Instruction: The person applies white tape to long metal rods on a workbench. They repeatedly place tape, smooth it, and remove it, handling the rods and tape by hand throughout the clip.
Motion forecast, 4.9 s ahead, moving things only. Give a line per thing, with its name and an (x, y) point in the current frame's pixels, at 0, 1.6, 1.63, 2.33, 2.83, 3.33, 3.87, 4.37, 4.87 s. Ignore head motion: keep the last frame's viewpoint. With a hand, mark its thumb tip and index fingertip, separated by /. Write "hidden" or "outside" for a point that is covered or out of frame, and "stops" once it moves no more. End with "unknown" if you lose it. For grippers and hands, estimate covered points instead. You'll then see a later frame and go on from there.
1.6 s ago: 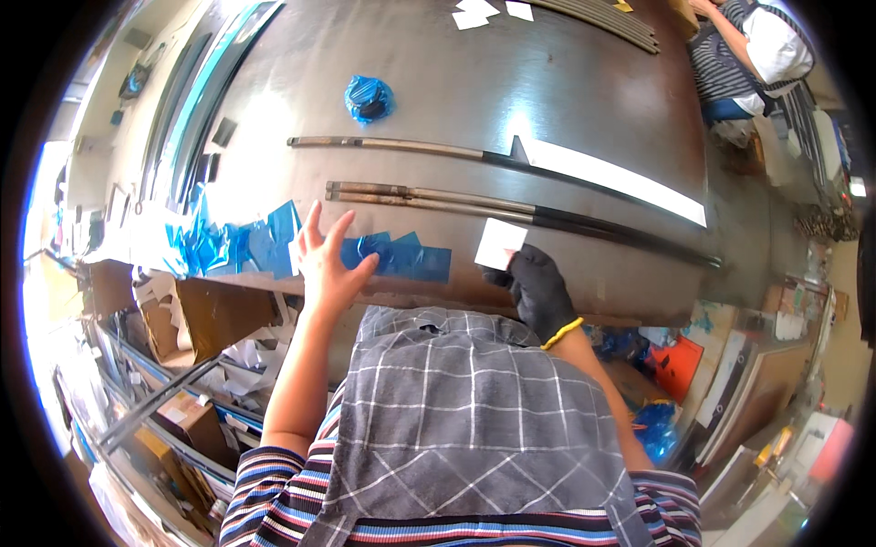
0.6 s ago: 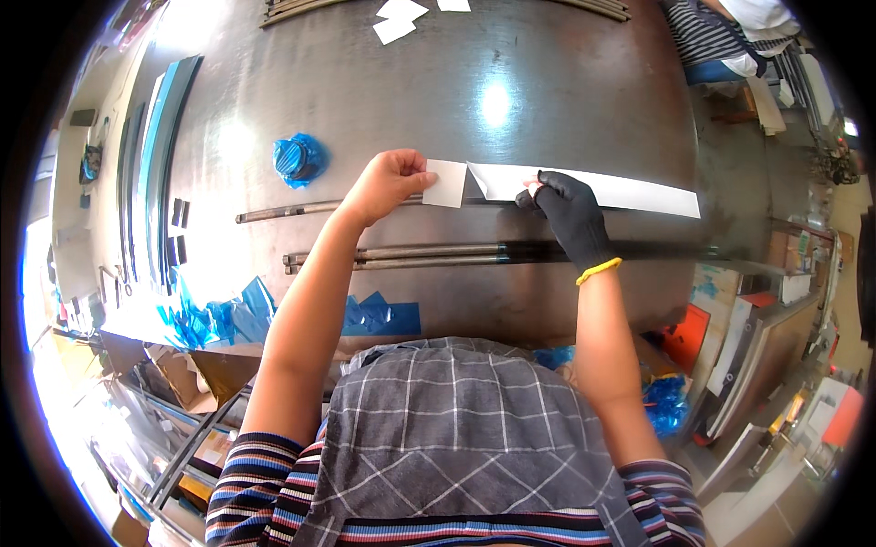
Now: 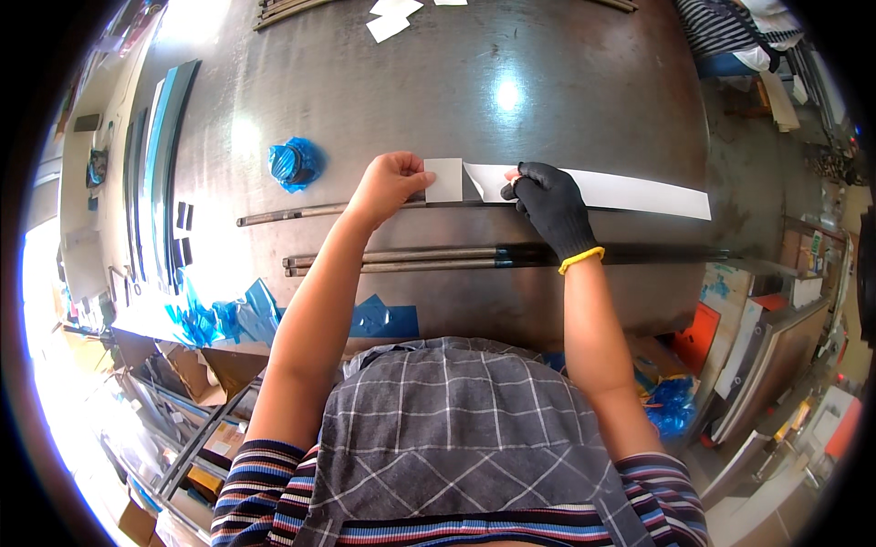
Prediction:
small white square of backing paper: (443, 179) (443, 192) (443, 194) (444, 193) (455, 194) (467, 196) stops
long metal rod with black wrap: (465, 204) (465, 204) (465, 204) (465, 204) (434, 210) (464, 213) (465, 215) (461, 215) (457, 216)
left hand: (434, 176)/(423, 183) (435, 185)/(424, 187) (436, 185)/(424, 187) (437, 208)/(410, 193) (406, 220)/(392, 212) (421, 218)/(410, 208) (428, 222)/(415, 212) (430, 222)/(416, 212) unknown
right hand: (513, 175)/(511, 188) (462, 204)/(487, 163) (461, 204)/(486, 163) (463, 194)/(496, 151) (421, 179)/(441, 131) (467, 167)/(491, 110) (490, 209)/(498, 207) (489, 204)/(499, 204) (497, 199)/(507, 202)

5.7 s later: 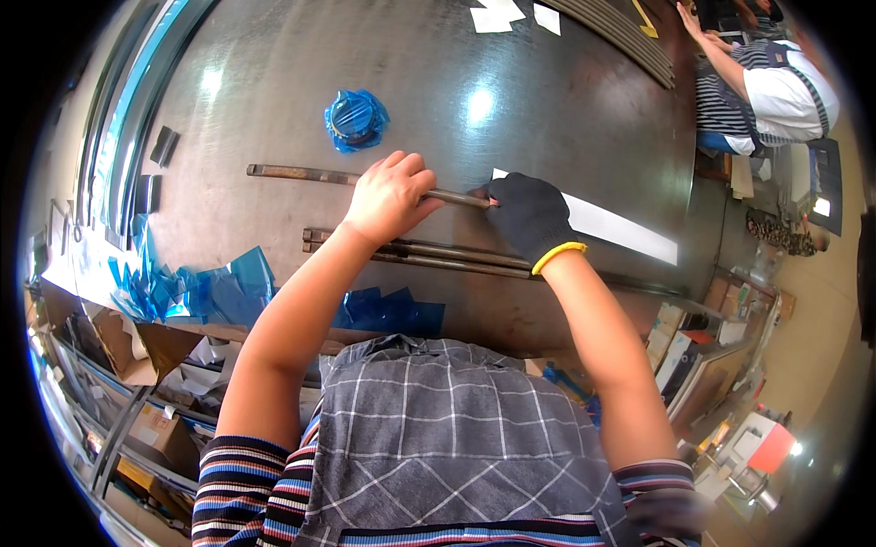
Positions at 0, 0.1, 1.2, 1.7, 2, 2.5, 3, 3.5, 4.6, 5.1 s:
small white square of backing paper: (500, 175) (499, 171) (567, 85) (554, 53) stops
long metal rod with black wrap: (475, 201) (476, 201) (492, 207) (477, 203) (499, 209) (534, 214) stops
long white backing paper strip: (602, 224) (602, 224) (602, 224) (602, 224) (602, 224) (602, 224) (596, 224) (555, 184) (641, 148) (654, 163)
left hand: (434, 203)/(423, 191) (436, 204)/(425, 191) (429, 214)/(423, 201) (419, 217)/(413, 203) (419, 213)/(412, 199) (481, 192)/(499, 173) (479, 172)/(480, 166) (539, 73)/(533, 65) (612, 209)/(615, 210) (612, 229)/(612, 232)
right hand: (494, 200)/(490, 198) (498, 196)/(500, 196) (581, 84)/(589, 85) (467, 156)/(497, 121) (503, 167)/(534, 124) (536, 211)/(568, 181) (468, 226)/(502, 186) (538, 240)/(575, 210) (593, 246)/(621, 235) (596, 250)/(634, 236)

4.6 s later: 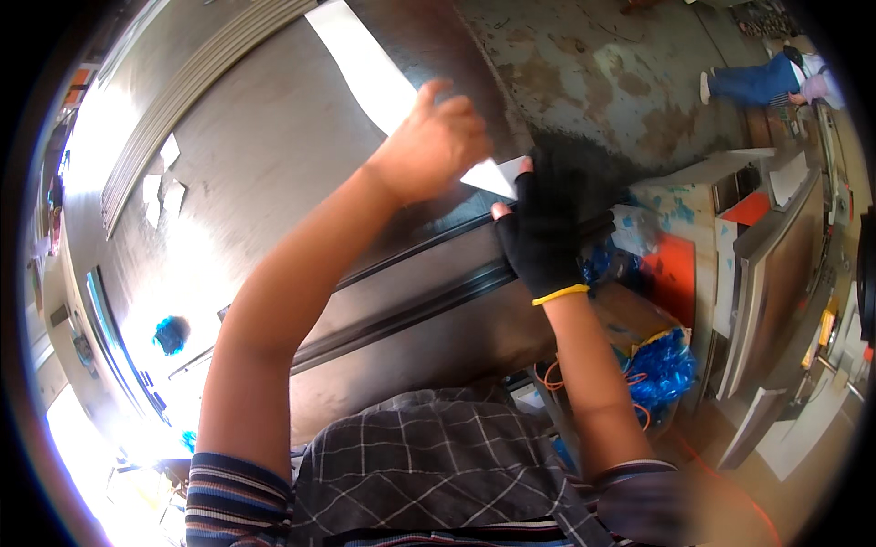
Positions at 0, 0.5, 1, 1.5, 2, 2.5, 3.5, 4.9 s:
long metal rod with black wrap: (367, 272) (367, 272) (367, 272) (367, 272) (367, 272) (367, 272) (311, 271) hidden
long white backing paper strip: (381, 89) (401, 89) (354, 158) (305, 6) hidden (152, 405) (150, 394) (150, 394)
small metal blade: hidden hidden hidden hidden hidden hidden (421, 265) (287, 236)
left hand: (467, 158)/(471, 157) (485, 180)/(489, 183) (494, 179)/(485, 181) outside unknown
right hand: (491, 209)/(520, 169) (491, 214)/(528, 163) (523, 211)/(574, 166) (584, 247)/(611, 220) (497, 214)/(501, 188) (352, 339)/(352, 319) (422, 272)/(429, 268) (300, 235)/(306, 230)

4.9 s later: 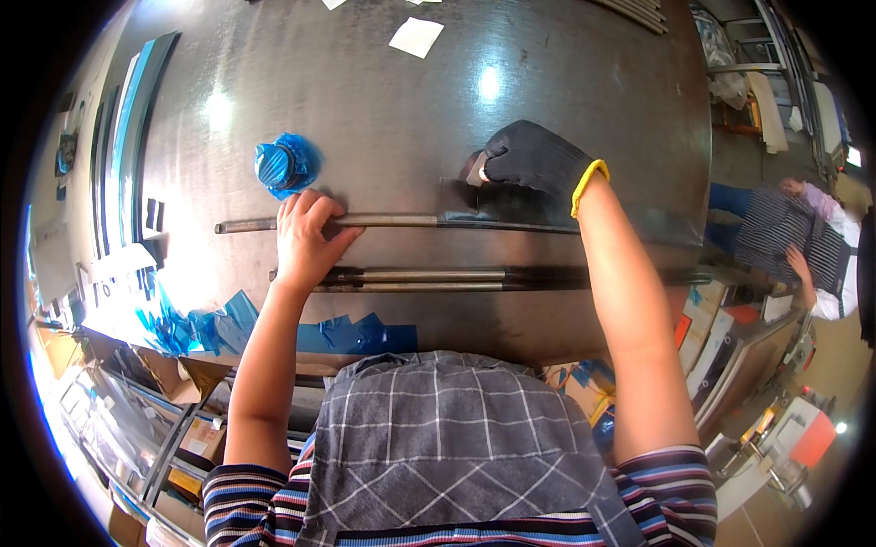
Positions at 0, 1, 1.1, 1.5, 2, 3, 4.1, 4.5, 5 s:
long metal rod with black wrap: hidden (453, 220) (452, 221) (470, 219) (475, 218) (548, 214) (588, 179) hidden hidden
long white backing paper strip: (120, 263) (120, 263) (120, 263) (120, 263) (120, 263) (120, 263) (120, 263) (94, 285) (163, 414)
small metal blade: (478, 171) (480, 119) stops
right hand: (490, 178)/(487, 175) (518, 149)/(531, 127) (511, 163)/(540, 129) (380, 237)/(413, 171) (598, 205)/(642, 190) (674, 248)/(702, 239) (420, 134)/(454, 117) (446, 137)/(486, 105) (445, 227)/(466, 182)

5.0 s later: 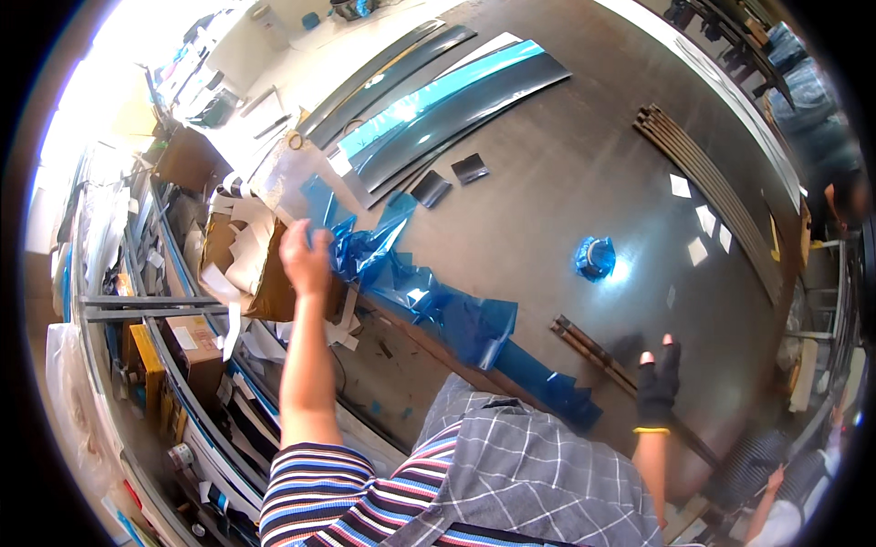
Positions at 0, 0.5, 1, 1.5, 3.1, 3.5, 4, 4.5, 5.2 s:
small metal blade: (671, 297) (671, 297) (671, 297) (671, 297) (671, 297) (671, 297) (640, 269) (651, 351) (650, 439)
black tape strip with white backing: hidden hidden hidden (351, 84) (590, 342) (604, 413) (594, 419) (594, 419) (578, 400)
blue protective film strip: hidden hidden hidden hidden hidden (604, 413) (594, 419) (594, 419) (584, 404)
left hand: (318, 233)/(305, 223) (406, 181)/(394, 173) (470, 263)/(466, 251) (321, 152)/(308, 148) (577, 345)/(570, 319) (542, 347)/(535, 342) (642, 278)/(654, 274) (646, 376)/(651, 380) (629, 477)/(649, 459)
right hand: (648, 357)/(669, 339) (604, 426)/(607, 419) (597, 434)/(594, 429) (558, 407)/(556, 402) (672, 393)/(650, 324) (663, 457)/(656, 455) (628, 487)/(615, 493) (629, 459)/(622, 451) (663, 454)/(666, 452)

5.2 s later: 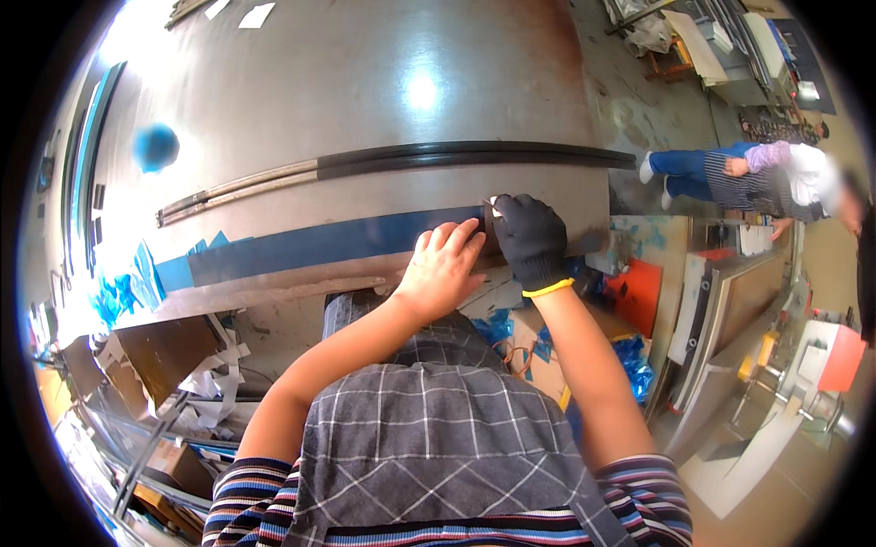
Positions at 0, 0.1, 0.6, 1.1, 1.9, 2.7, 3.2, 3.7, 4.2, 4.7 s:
black tape strip with white backing: (342, 239) (341, 240) (337, 241) (337, 239) (333, 236) (349, 236) (473, 217) (598, 315) (577, 194) (474, 114)
blue protective film strip: (342, 239) (341, 240) (338, 241) (339, 239) (336, 238) (342, 244) (181, 264) (158, 280) stops
left hand: (475, 276)/(480, 235) (474, 275)/(479, 235) (470, 268)/(475, 237) (474, 266)/(480, 240) (466, 267)/(475, 237) (369, 276)/(375, 257) (123, 307)/(111, 311) (451, 367)/(471, 343) (495, 147)/(450, 52) (413, 107)/(412, 96)
right hand: (495, 213)/(502, 208) (490, 224)/(496, 219) (486, 227)/(493, 227) (490, 239)/(496, 237) (488, 246)/(488, 238) (489, 215)/(494, 224) (627, 221)/(619, 221) (776, 365)/(772, 309) (735, 258)/(719, 218) (644, 166)/(634, 155)

